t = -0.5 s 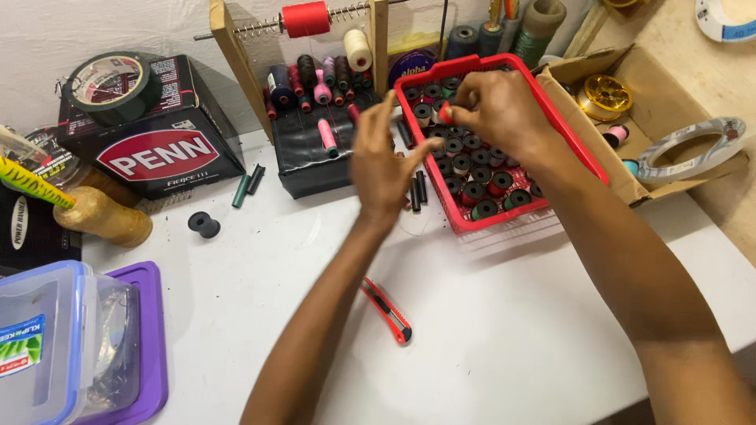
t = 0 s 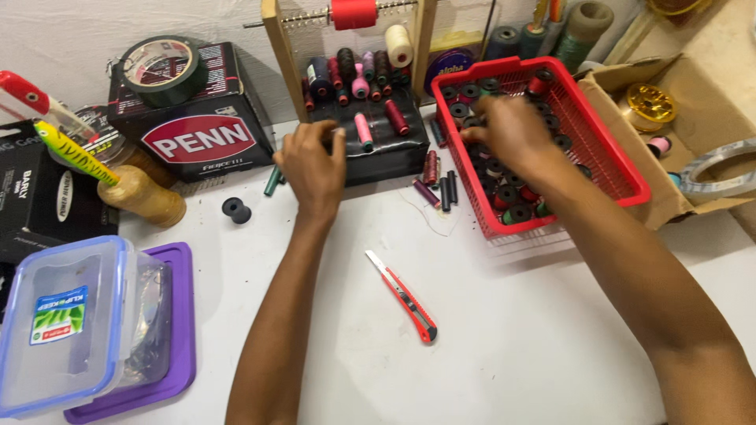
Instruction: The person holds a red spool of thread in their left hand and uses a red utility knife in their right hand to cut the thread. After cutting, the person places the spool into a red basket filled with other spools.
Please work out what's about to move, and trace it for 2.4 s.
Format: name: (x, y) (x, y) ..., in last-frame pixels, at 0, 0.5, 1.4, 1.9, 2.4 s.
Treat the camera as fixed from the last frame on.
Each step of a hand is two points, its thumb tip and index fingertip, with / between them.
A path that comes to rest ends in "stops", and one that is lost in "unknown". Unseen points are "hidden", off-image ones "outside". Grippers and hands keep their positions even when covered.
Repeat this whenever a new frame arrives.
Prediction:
red thread spool with black ends: (472, 129) (460, 116) hidden hidden hidden
slim purple thread spool: (425, 192) (415, 147) (393, 45) (372, 56) (365, 108)
left hand: (342, 133)/(335, 127) (362, 153)/(354, 156) (368, 136)/(351, 98) (354, 145)/(336, 116) (333, 125)/(326, 84)
right hand: (466, 140)/(476, 124) (409, 182)/(412, 187) (395, 58)/(393, 45) (377, 70)/(374, 54) (384, 99)/(388, 87)

